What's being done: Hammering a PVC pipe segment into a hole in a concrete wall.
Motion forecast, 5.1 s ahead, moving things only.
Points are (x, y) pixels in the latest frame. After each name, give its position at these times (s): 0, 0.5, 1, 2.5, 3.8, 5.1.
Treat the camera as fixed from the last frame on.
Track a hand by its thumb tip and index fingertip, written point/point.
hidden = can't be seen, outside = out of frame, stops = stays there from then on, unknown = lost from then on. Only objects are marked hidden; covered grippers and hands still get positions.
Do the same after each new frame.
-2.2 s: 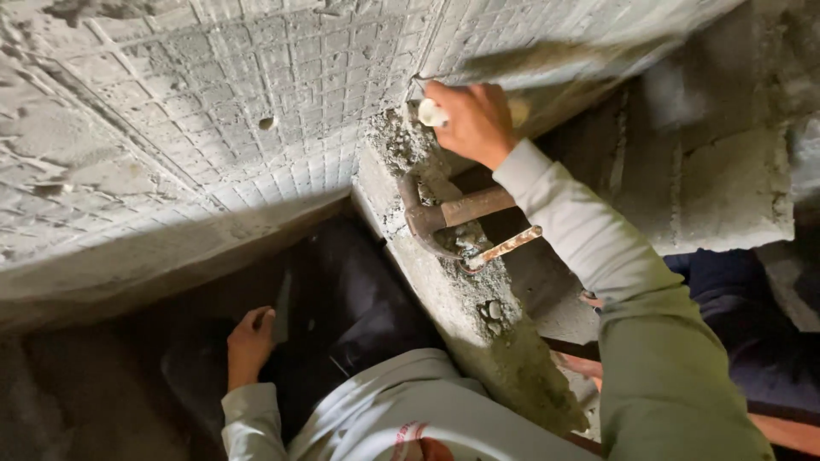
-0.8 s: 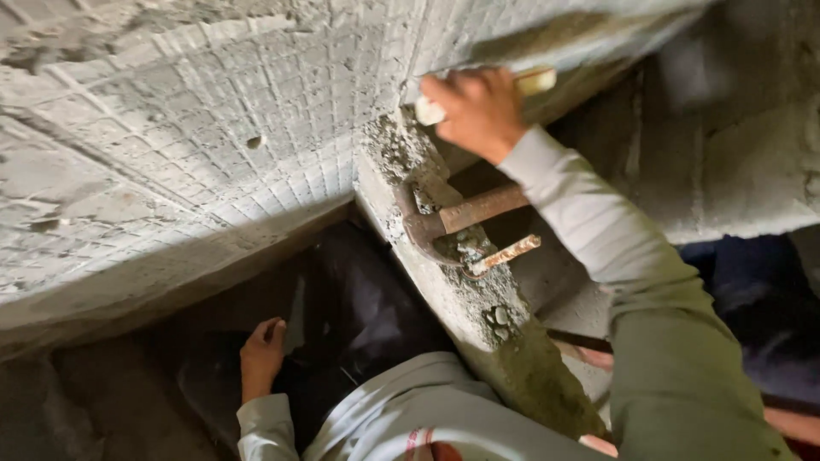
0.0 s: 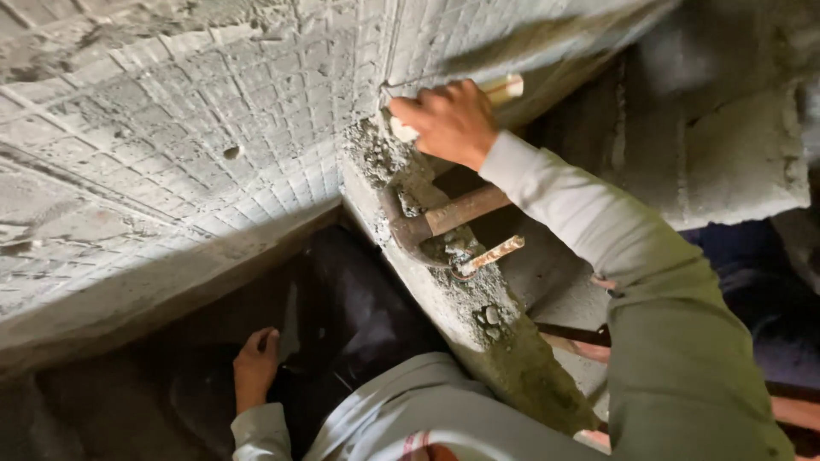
white PVC pipe with nail: (457, 106) (496, 85) (560, 359) (344, 170) (369, 155) (388, 150)
left hand: (273, 335)/(268, 331) (268, 344)/(265, 339) (376, 384)/(354, 326) (348, 191)/(325, 191) (363, 183)/(352, 170) (384, 174)/(360, 177)
right hand: (422, 100)/(409, 104) (439, 97)/(438, 83) (635, 308)/(635, 287) (488, 357)/(475, 357) (494, 354)/(487, 355) (492, 345)/(484, 346)

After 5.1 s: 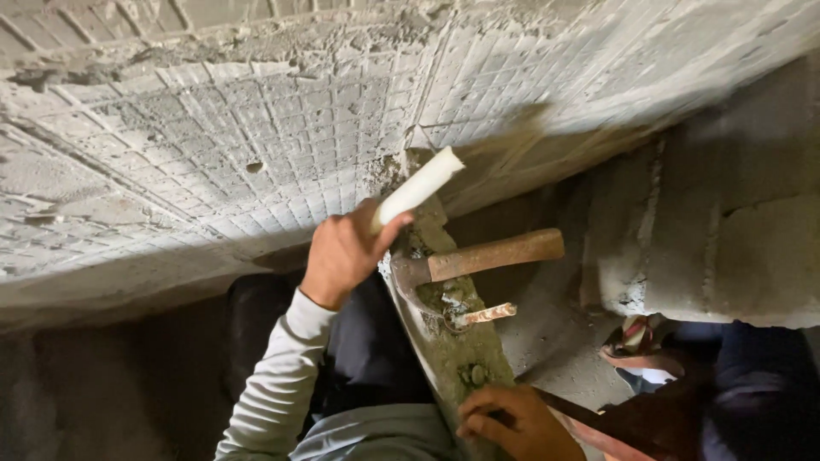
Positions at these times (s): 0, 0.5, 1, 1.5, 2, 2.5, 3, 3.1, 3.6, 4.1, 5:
white PVC pipe with nail: (413, 193) (409, 186) (412, 192) (400, 176) (408, 183) (409, 182) (399, 172) (398, 178) (403, 186) (407, 171) (415, 176)
left hand: (403, 217)/(378, 213) (398, 214)/(367, 222) (406, 215)/(367, 234) (387, 208)/(385, 202) (400, 211)/(373, 225) (400, 208)/(376, 203) (388, 204)/(383, 214) (387, 211)/(380, 215) (394, 211)/(380, 202) (395, 200)/(384, 198) (410, 203)/(366, 230)
right hand: (473, 422)/(465, 418) (474, 416)/(466, 412) (473, 418)/(464, 412) (476, 421)/(467, 416) (476, 413)/(466, 408) (479, 414)/(468, 410) (478, 417)/(468, 412) (479, 417)/(469, 412) (477, 415)/(468, 410) (482, 409)/(470, 401) (478, 411)/(467, 404)

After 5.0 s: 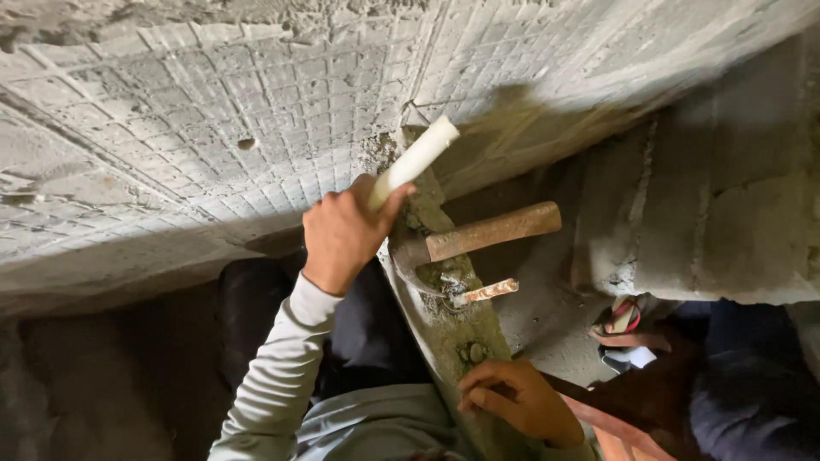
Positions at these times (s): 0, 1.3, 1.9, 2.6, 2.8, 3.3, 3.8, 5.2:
white PVC pipe with nail: (411, 164) (592, 205) (487, 165) (482, 147) (473, 138) (472, 150) (470, 146) (648, 354)
left hand: (407, 190)/(362, 218) (519, 281)/(498, 232) (301, 326)/(299, 319) (310, 320)/(308, 314) (310, 321)/(308, 314) (307, 320)/(306, 314) (307, 322)/(305, 316) (345, 344)/(337, 327)
right hand: (476, 395)/(465, 388) (599, 238)/(577, 175) (479, 164)/(477, 148) (465, 152)/(462, 133) (460, 152)/(463, 137) (462, 152)/(466, 139) (462, 152)/(462, 141) (628, 363)/(652, 334)

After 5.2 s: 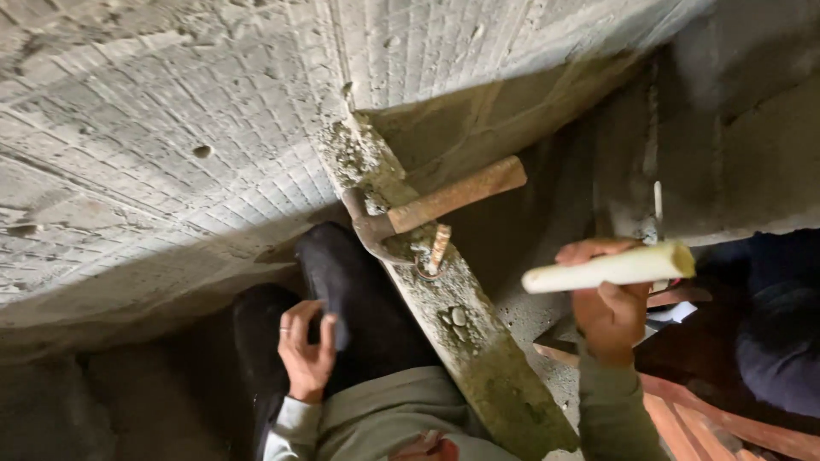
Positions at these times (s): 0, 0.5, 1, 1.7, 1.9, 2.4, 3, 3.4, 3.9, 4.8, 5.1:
white PVC pipe with nail: (609, 269) (484, 352) (287, 266) (364, 163) (365, 144) (359, 141) (356, 132) (357, 134) (359, 133) (288, 292) (289, 292)
claw hammer with wooden handle: (423, 210) (423, 210) (423, 210) (422, 195) (475, 183) (480, 133) (433, 123) (432, 132) (438, 125) (435, 189) (422, 183)
left hand: (334, 319)/(324, 305) (442, 358)/(428, 323) (300, 297)/(277, 287) (359, 205)/(334, 205) (366, 188)/(342, 185) (367, 179)/(340, 174) (372, 165)/(344, 165) (373, 167)/(343, 168) (374, 174)/(347, 173) (294, 318)/(282, 315) (294, 319)/(280, 325)
right hand: (592, 283)/(608, 247) (501, 381)/(465, 328) (458, 207)/(439, 184) (439, 196)/(437, 176) (470, 185)/(461, 177) (483, 150)/(466, 139) (442, 138)/(421, 129) (436, 143)/(420, 133) (440, 138)/(427, 141) (445, 198)/(444, 189) (438, 182)/(434, 178)

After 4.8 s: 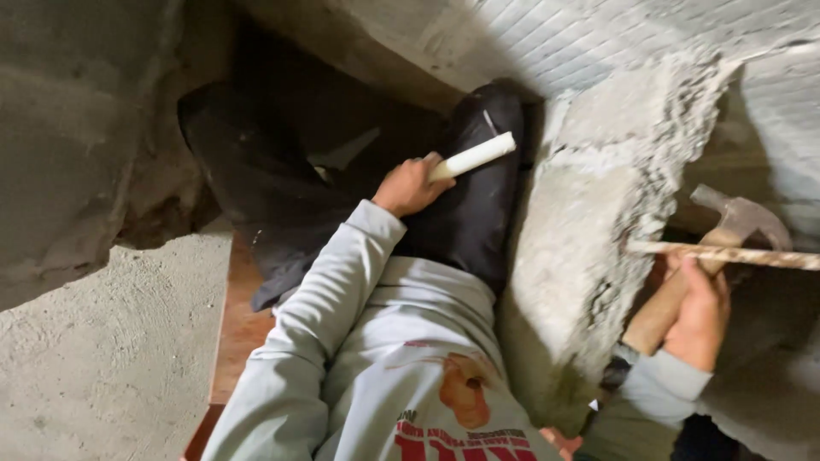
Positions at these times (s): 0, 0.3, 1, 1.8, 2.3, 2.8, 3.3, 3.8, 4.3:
white PVC pipe with nail: (468, 159) (454, 154) (437, 131) (420, 67) (419, 75) (343, 81) (309, 21) (307, 15) (301, 20)
claw hammer with wooden handle: (711, 252) (701, 235) (698, 239) (710, 236) (710, 237) (703, 237) (690, 226) (694, 230) (693, 235)
left hand: (448, 181)/(437, 166) (428, 174)/(414, 165) (405, 152)/(407, 141) (409, 52)/(406, 51) (401, 75)/(394, 66) (324, 62)/(310, 57) (284, 6)/(278, 3) outside (297, 8)/(293, 10)
right hand: (693, 259)/(690, 249) (701, 243)/(693, 234) (677, 252)/(680, 246) (676, 258)/(689, 259) (672, 269)/(686, 255) (668, 267)/(682, 259) (666, 244)/(675, 249) (665, 256)/(676, 252) (669, 250)/(672, 264)

